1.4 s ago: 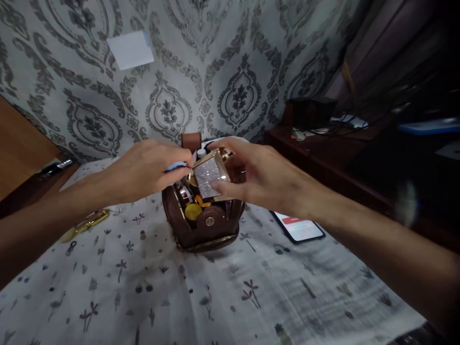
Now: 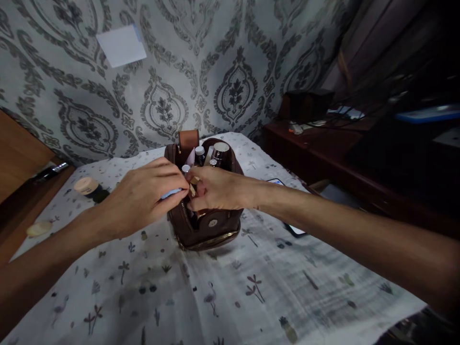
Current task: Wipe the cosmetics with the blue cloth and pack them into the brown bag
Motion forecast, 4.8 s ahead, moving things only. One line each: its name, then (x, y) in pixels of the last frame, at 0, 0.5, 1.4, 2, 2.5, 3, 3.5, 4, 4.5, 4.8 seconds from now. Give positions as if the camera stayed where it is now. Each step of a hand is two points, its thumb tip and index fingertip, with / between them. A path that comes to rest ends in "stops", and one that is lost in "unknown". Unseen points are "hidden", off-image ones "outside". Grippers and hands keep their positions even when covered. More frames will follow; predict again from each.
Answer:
glittery square perfume bottle: (193, 195) (207, 204) (189, 194) hidden hidden hidden hidden (187, 197) stops
blue cloth: (170, 194) (154, 212) (181, 198) (150, 212) (149, 209) (146, 211) (143, 212) (143, 194) (144, 205) (142, 206)
small pale bottle with black cap: hidden hidden hidden hidden hidden hidden hidden hidden (175, 172) (167, 156)
left hand: (186, 189)/(185, 198) (192, 239)/(207, 232) (189, 204)/(181, 198) (184, 206)/(177, 197) (179, 208)/(185, 192) unknown
right hand: (190, 209)/(187, 194) (211, 196)/(196, 198) (192, 202)/(184, 186) (198, 211)/(200, 212) (198, 210)/(194, 211) (201, 207)/(194, 204) (200, 197)/(198, 196) (196, 188)/(195, 193) (177, 173)/(173, 171) (168, 168)/(167, 166)

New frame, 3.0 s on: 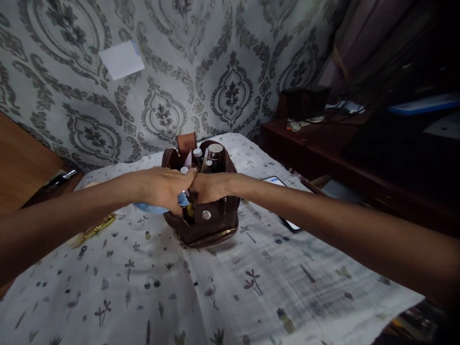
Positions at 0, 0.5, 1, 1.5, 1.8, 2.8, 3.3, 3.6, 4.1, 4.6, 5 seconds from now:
blue cloth: (147, 210) (145, 212) (144, 194) (146, 205) (144, 206) (162, 174) (158, 180) (157, 183) (160, 177) (162, 172) (161, 199)
small pale bottle with black cap: hidden hidden hidden (174, 174) (166, 159) (199, 169) (193, 176) (188, 174) (188, 174) hidden hidden
right hand: (199, 206)/(193, 204) (198, 196)/(197, 196) (193, 188)/(193, 192) (175, 175)/(172, 173) (168, 170)/(167, 169) (198, 150)/(197, 150) (192, 160)/(193, 161) (189, 160)/(190, 160) (190, 159)/(187, 160) (189, 156)/(189, 158) (188, 155)/(191, 157)

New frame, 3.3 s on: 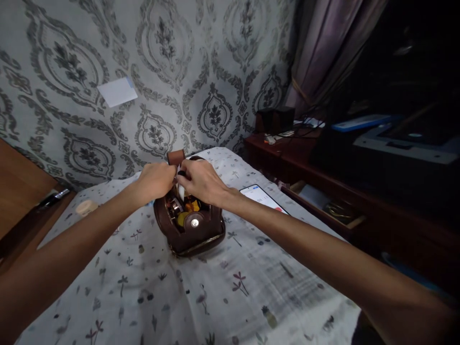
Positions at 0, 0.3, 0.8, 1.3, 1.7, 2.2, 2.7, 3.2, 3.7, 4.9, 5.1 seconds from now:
blue cloth: (151, 194) (150, 197) (152, 191) (155, 186) (153, 211) (151, 210) (140, 214) (141, 214) (140, 212) (134, 239) (133, 259)
left hand: (172, 178)/(170, 178) (171, 173)/(172, 175) (172, 179)/(170, 180) (177, 202)/(182, 201) (174, 200)/(182, 198) (173, 203)/(179, 197) (177, 207)/(162, 207) (180, 215)/(165, 209) (174, 226)/(171, 211) (136, 204)/(142, 204) (133, 223)/(138, 220)
right hand: (179, 175)/(181, 175) (177, 174)/(178, 175) (178, 173)/(176, 175) (177, 171)/(178, 172) (176, 170)/(180, 172) (177, 171)/(178, 170) (178, 169)/(178, 168) (176, 167)/(177, 168) (178, 168)/(177, 168) (171, 169)/(173, 168) (167, 175)/(169, 176)

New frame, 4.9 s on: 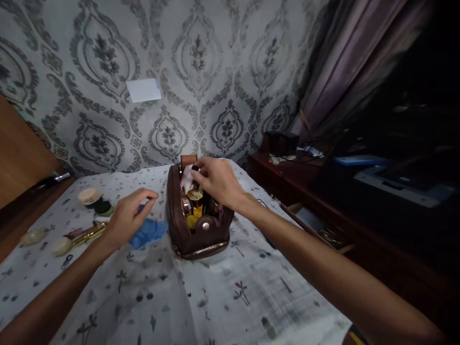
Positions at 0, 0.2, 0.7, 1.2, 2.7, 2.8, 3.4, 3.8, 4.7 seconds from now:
blue cloth: (147, 233) (141, 254) (145, 259) (143, 259) (124, 248) (125, 248) (129, 251) (136, 262) (112, 255)
slim white tube: (103, 219) (103, 219) (103, 219) (103, 219) hidden hidden hidden (148, 244) (132, 245)
left hand: (154, 198)/(157, 200) (146, 217)/(149, 215) (148, 228)/(149, 229) (147, 230)/(147, 231) (110, 232)/(119, 229) (115, 231)/(122, 229) (131, 233)/(132, 231) (145, 241)/(147, 240) (129, 224)/(132, 228)
right hand: (193, 171)/(193, 171) (185, 176)/(186, 177) (191, 187)/(185, 182) (191, 187)/(185, 183) (141, 257)/(132, 256) (142, 259)/(133, 258) (143, 262)/(132, 261) (149, 251)/(147, 233) (147, 255)/(141, 244)

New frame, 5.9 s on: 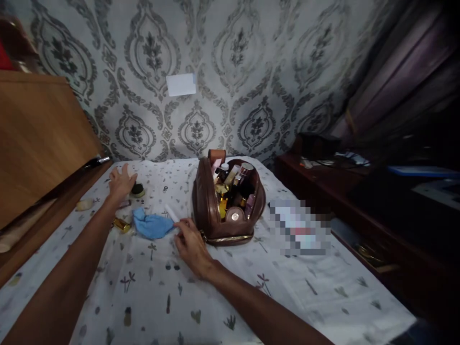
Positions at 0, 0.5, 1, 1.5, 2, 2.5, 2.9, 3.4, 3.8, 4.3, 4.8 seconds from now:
blue cloth: (152, 224) (152, 224) (152, 224) (152, 224) (154, 225) (173, 227) (162, 218) (168, 217) (160, 219) (158, 211) (168, 227)
peach jar with dark blue lid: (127, 179) (127, 178) (135, 184) (170, 213) (175, 221) (180, 234) (167, 234) (181, 225) (171, 228) (176, 221) (178, 237)
left hand: (136, 174)/(128, 166) (134, 179)/(128, 172) (138, 187)/(134, 177) (168, 216)/(171, 202) (156, 230)/(158, 217) (172, 228)/(180, 216) (168, 216)/(171, 225) (172, 217)/(173, 208) (166, 208)/(173, 216) (163, 210)/(171, 207) (174, 232)/(179, 220)
right hand: (177, 238)/(169, 227) (178, 238)/(170, 228) (178, 237)/(168, 229) (173, 228)/(179, 209) (169, 230)/(179, 216) (167, 234)/(175, 218) (165, 244)/(166, 222) (166, 230)/(180, 213) (160, 243)/(174, 209) (166, 232)/(175, 218) (166, 243)/(170, 225)

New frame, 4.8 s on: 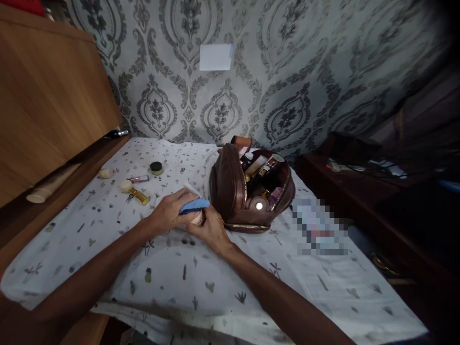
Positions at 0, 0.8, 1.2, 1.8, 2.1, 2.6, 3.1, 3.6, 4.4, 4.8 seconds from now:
blue cloth: (194, 205) (192, 202) (204, 199) (238, 196) (273, 198) (258, 204) (258, 206) (259, 207) (265, 208) (259, 208)
peach jar with dark blue lid: (196, 217) (191, 218) (189, 220) (256, 193) (300, 156) (265, 179) (255, 183) (252, 184) (261, 185) (252, 186)
left hand: (198, 211)/(202, 201) (196, 203)/(199, 205) (191, 197)/(199, 203) (225, 187)/(230, 198) (242, 204)/(262, 195) (223, 216)/(268, 218) stops
right hand: (187, 221)/(191, 205) (182, 220)/(185, 212) (179, 227)/(184, 213) (238, 207)/(259, 171) (287, 163)/(308, 137) (257, 185)/(260, 172) (255, 189)/(253, 177) (257, 185)/(250, 172) (276, 172)/(267, 171) (256, 185)/(242, 176)

